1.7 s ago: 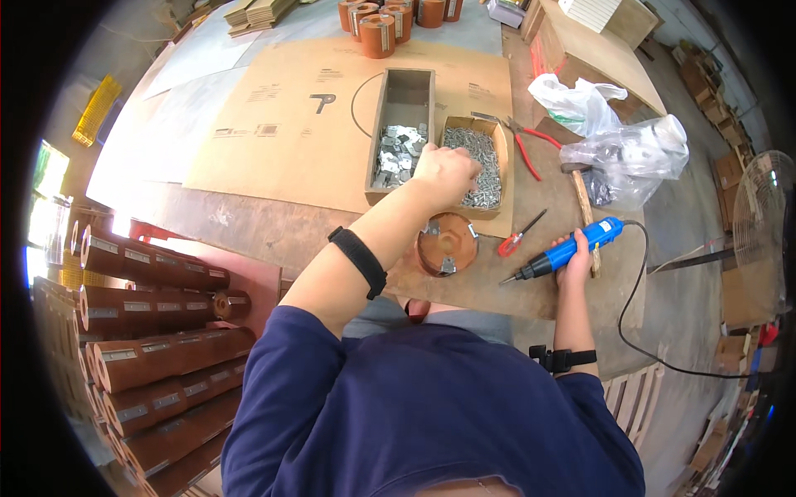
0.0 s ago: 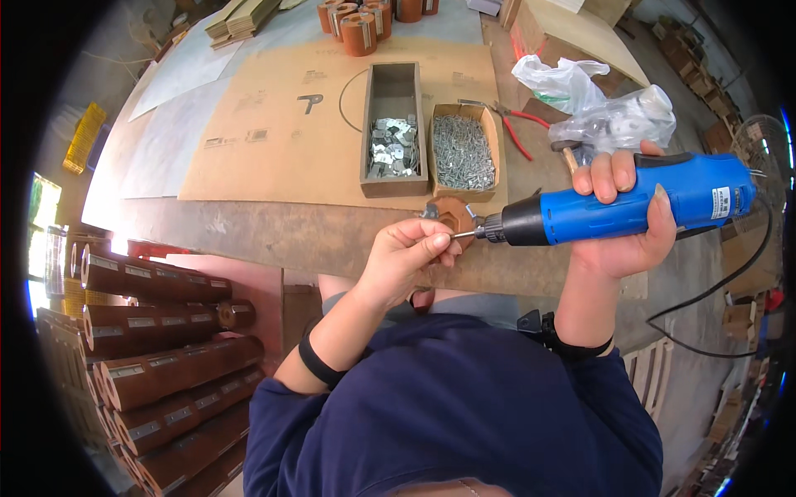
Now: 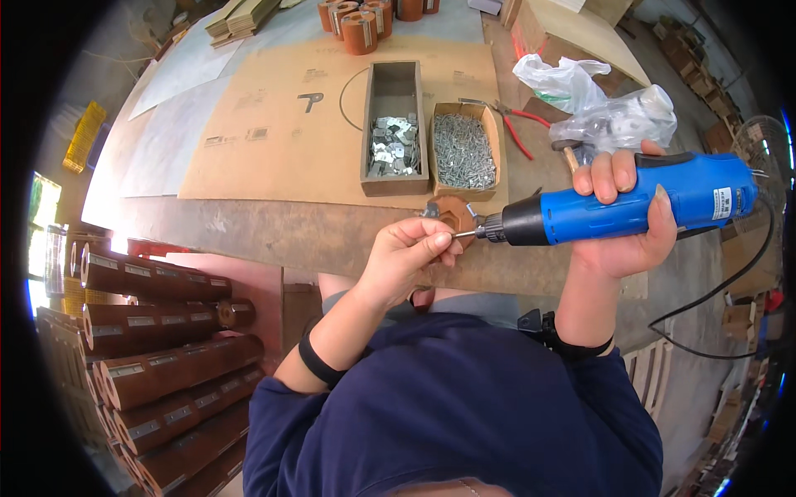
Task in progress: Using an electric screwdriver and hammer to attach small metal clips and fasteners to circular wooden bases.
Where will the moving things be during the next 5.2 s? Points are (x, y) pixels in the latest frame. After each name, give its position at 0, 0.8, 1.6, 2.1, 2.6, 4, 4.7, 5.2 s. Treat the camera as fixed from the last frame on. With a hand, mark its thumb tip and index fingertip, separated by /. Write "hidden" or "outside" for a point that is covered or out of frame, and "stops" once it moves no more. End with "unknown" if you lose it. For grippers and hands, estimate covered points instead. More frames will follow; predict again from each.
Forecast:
blue electric screwdriver: (622, 206) (589, 165) (556, 131) (549, 126) (585, 163) (574, 218) (568, 225) (571, 227)
round brown wooden base: (450, 215) (446, 223) (448, 223) (446, 222) (451, 224) (431, 209) (461, 222) (456, 224)
left hand: (441, 235)/(448, 234) (433, 254)/(453, 234) (459, 259)/(451, 226) (460, 260)/(450, 232) (456, 259)/(450, 232) (450, 243)/(431, 210) (466, 253)/(458, 224) (458, 263)/(456, 227)
right hand: (665, 210)/(647, 133) (515, 179)/(530, 123) (473, 169)/(486, 120) (468, 163)/(480, 118) (564, 160)/(559, 117) (583, 194)/(574, 201) (581, 200)/(575, 207) (582, 205)/(575, 212)

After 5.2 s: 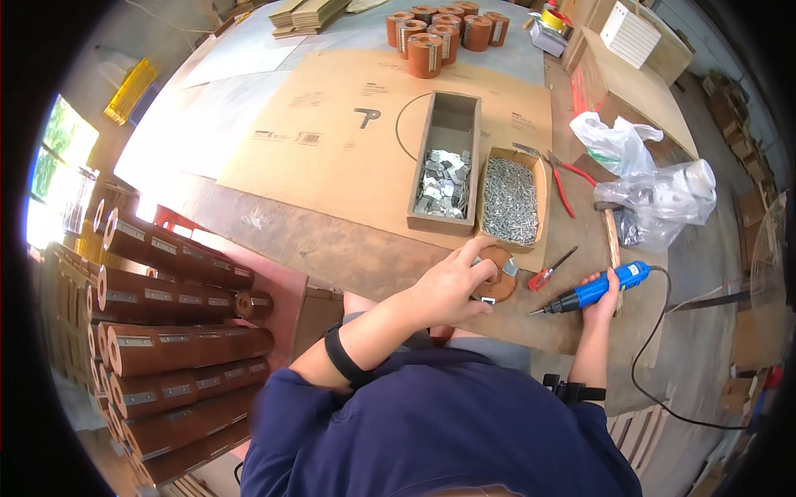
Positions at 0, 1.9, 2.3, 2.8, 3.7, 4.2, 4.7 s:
small metal clip: hidden (492, 277) (491, 269) (489, 278) (487, 294) stops
left hand: (486, 310)/(492, 277) (483, 267)/(499, 265) (486, 263)/(498, 258) (490, 277)/(501, 267) (484, 304)/(488, 288) (481, 306)/(486, 284) unknown

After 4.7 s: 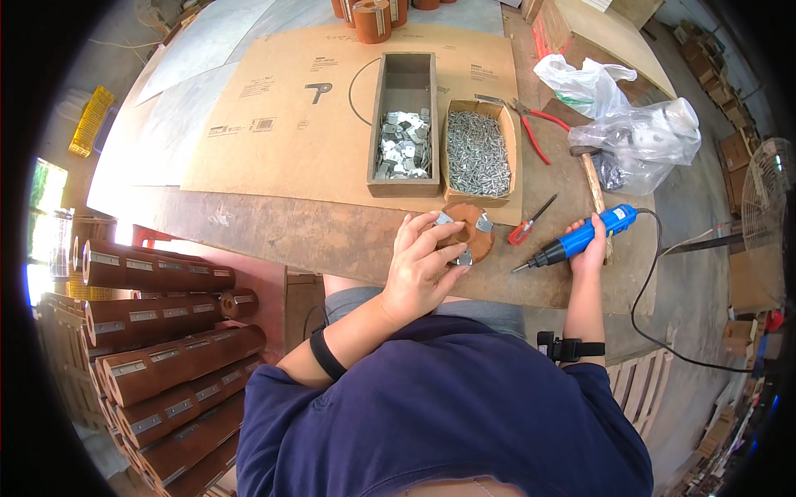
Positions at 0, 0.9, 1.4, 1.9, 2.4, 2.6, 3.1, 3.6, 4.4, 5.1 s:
blue electric screwdriver: (581, 238) (581, 238) (579, 237) (580, 237) (609, 219) (635, 231) (628, 246) (636, 246) (614, 203) (605, 188)
small silver screw: hidden hidden hidden hidden hidden (478, 256) (462, 262) (476, 267) hidden hidden

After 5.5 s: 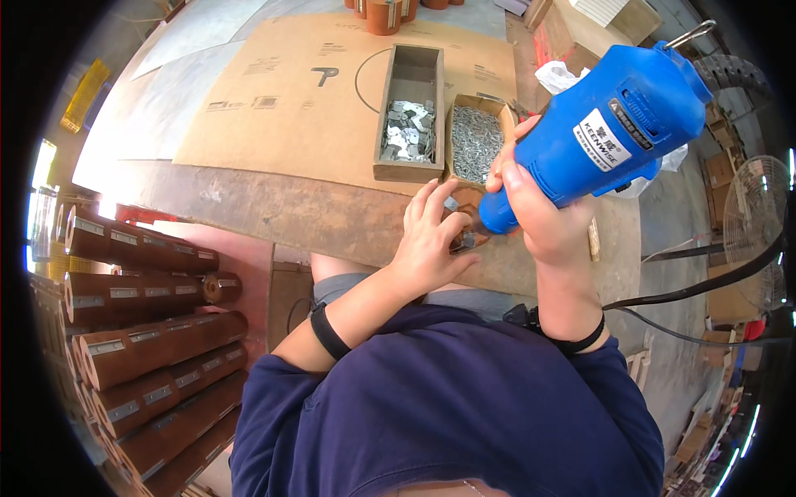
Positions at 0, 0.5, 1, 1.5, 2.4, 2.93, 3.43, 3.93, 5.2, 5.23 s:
blue electric screwdriver: (592, 137) (591, 128) (597, 136) (618, 196) (571, 232) (560, 210) (571, 194) stops
red-handled screwdriver: (531, 214) (531, 214) (531, 214) (531, 214) (531, 214) (531, 214) (527, 220) (528, 216) (548, 233) (545, 233)
left hand: (469, 258)/(469, 224) (469, 255)/(465, 227) (468, 252)/(465, 226) (467, 253)/(463, 226) (457, 251)/(446, 191) (467, 254)/(475, 194) (493, 228)/(488, 192) (469, 192)/(465, 183) (462, 269)/(466, 236) (460, 269)/(464, 237)
right hand: (505, 163)/(521, 120) (505, 155)/(515, 120) (515, 156)/(528, 117) (628, 176)/(617, 159) (575, 210)/(571, 215) (556, 209)/(577, 202) (520, 231)/(528, 212) (528, 217)/(532, 200) (583, 199)/(550, 218) (580, 199)/(547, 219)

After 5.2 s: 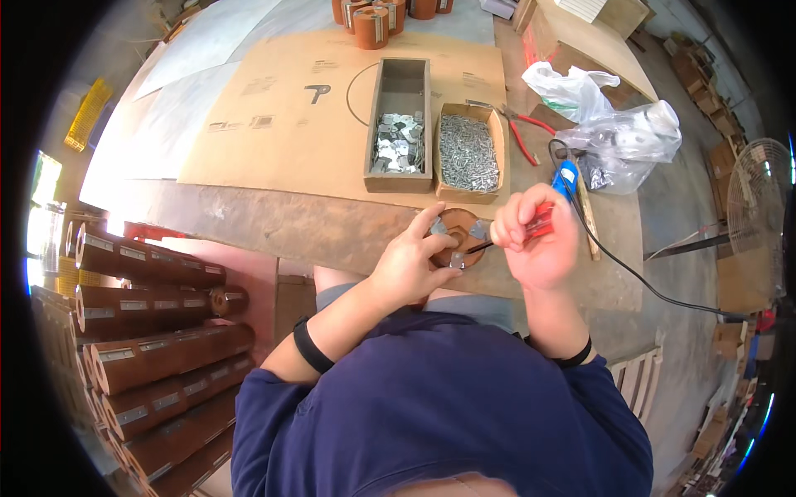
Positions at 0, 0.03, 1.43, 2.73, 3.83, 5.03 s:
red-handled screwdriver: (512, 235) (511, 235) (477, 237) (527, 221) stops
round brown wooden base: (455, 237) (456, 237) (454, 240) (314, 76) (339, 25) (339, 25)
left hand: (454, 275)/(456, 243) (452, 275)/(455, 244) (450, 275)/(455, 230) (328, 92)/(296, 89) (342, 46)/(331, 38) (249, 299)/(227, 295)
right hand: (563, 199)/(531, 220) (560, 199)/(528, 222) (499, 220)/(500, 239) (466, 246)/(472, 240) (457, 250)/(464, 246) (481, 227)/(484, 221)

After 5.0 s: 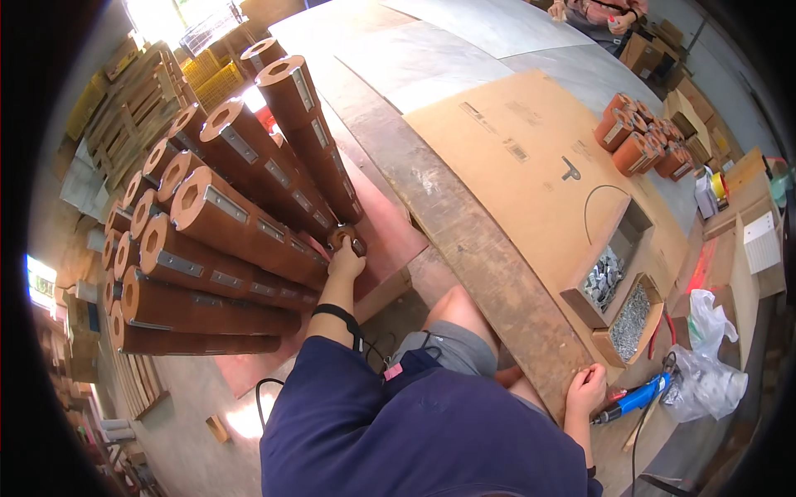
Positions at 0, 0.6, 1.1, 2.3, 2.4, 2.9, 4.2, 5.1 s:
red-handled screwdriver: (617, 395) (617, 395) (617, 395) (617, 395) (617, 395) (617, 395) (623, 364) (617, 358)
round brown wooden base: (347, 241) (366, 245) (461, 290) (595, 377) (598, 377) (591, 372) stops
left hand: (365, 258)/(347, 236) (371, 259)/(359, 245) (441, 321)/(452, 294) (549, 388)/(567, 342) (552, 388)/(568, 343) (552, 386)/(571, 340) (546, 395)/(574, 382) (541, 399)/(567, 386)
right hand: (586, 371)/(591, 369) (585, 374)/(590, 372) (583, 372)/(588, 369) (595, 367)/(595, 358) (599, 366)/(599, 357) (624, 394)/(626, 394) (616, 378)/(621, 366) (613, 394)/(644, 390)

